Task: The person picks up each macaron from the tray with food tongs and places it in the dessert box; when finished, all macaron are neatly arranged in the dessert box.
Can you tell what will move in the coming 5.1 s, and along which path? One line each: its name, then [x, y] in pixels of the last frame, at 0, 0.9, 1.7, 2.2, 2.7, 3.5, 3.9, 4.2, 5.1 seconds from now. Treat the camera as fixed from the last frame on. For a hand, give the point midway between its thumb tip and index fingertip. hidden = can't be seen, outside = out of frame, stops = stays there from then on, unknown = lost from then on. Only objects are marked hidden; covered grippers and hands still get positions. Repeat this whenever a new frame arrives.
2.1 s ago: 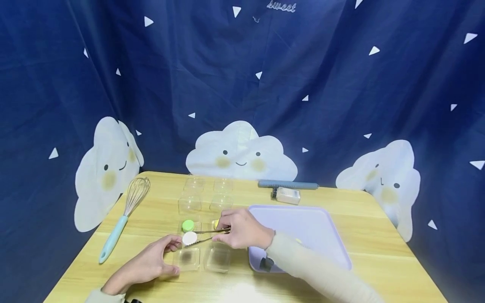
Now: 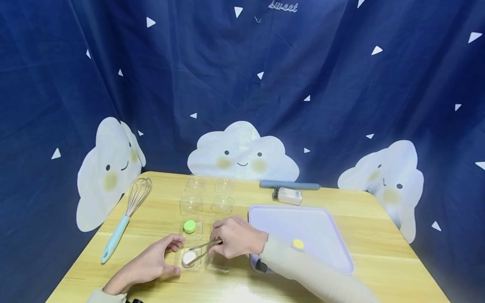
metal food tongs: [203, 250] [225, 217] [281, 199] [313, 213] [324, 234] [318, 245] [317, 246] [317, 246] [316, 238]
yellow macaron: [298, 244] [298, 244] [298, 244] [298, 244] [298, 244] [298, 244] [298, 244] [298, 244] [296, 232]
left hand: [182, 256] [185, 223] [222, 229] [221, 240] [218, 252] [216, 259] [216, 258] [216, 257] [221, 255]
right hand: [210, 250] [228, 220] [281, 206] [315, 217] [327, 238] [321, 249] [321, 250] [320, 252] [318, 243]

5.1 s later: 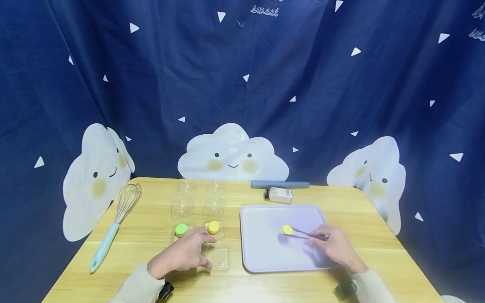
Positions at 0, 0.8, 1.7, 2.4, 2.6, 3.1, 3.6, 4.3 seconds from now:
metal food tongs: [305, 235] [302, 202] [268, 202] [241, 245] [238, 247] [235, 251] stops
yellow macaron: [286, 230] [283, 194] [246, 197] [222, 248] [219, 251] [216, 254] stops
right hand: [308, 240] [304, 206] [268, 205] [243, 248] [240, 252] [237, 255] [237, 252] [237, 249]

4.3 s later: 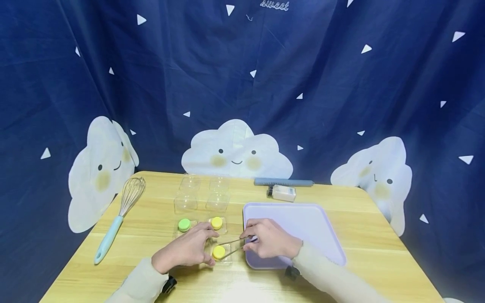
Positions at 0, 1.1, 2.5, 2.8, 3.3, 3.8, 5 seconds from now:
metal food tongs: [236, 245] [275, 197] [346, 182] [351, 183] [358, 197] [353, 213] [347, 224]
right hand: [240, 246] [277, 201] [348, 184] [354, 186] [360, 198] [357, 213] [352, 220]

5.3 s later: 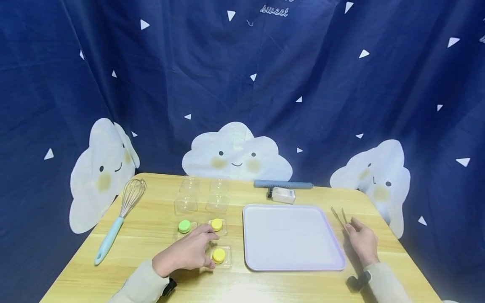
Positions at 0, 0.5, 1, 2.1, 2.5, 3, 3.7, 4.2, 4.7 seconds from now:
left hand: [216, 256] [216, 251] [211, 228] [176, 160] [177, 157] [181, 171] [180, 179] stops
right hand: [352, 221] [355, 218] [349, 202] [262, 143] [224, 147] [202, 166] [196, 179] stops

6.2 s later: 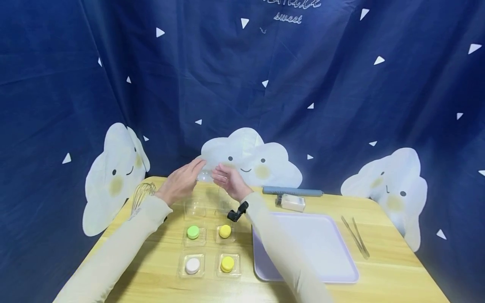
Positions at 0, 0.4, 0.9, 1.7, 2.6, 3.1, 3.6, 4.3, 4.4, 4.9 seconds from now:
clear plastic dessert box lid: [206, 174] [215, 177] [215, 182] [202, 199] [194, 230] stops
left hand: [197, 169] [208, 172] [208, 174] [198, 199] [186, 233] stops
right hand: [214, 167] [215, 174] [214, 178] [202, 200] [192, 232] [191, 235] [194, 233] stops

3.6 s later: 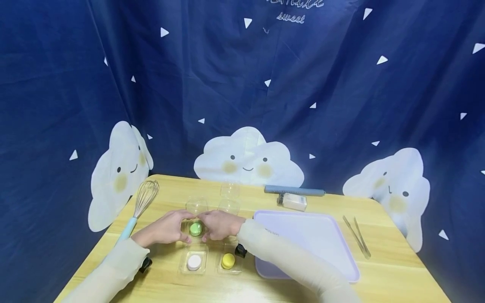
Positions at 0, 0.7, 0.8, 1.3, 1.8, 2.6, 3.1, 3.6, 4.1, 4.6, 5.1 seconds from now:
left hand: [192, 230] [191, 233] [190, 232] [189, 231] [193, 208] [215, 166] [225, 165] [226, 177] [227, 186] [229, 186] [227, 182]
right hand: [196, 230] [198, 234] [197, 233] [198, 231] [195, 214] [229, 163] [241, 167] [240, 180] [238, 185] [235, 188] [232, 185]

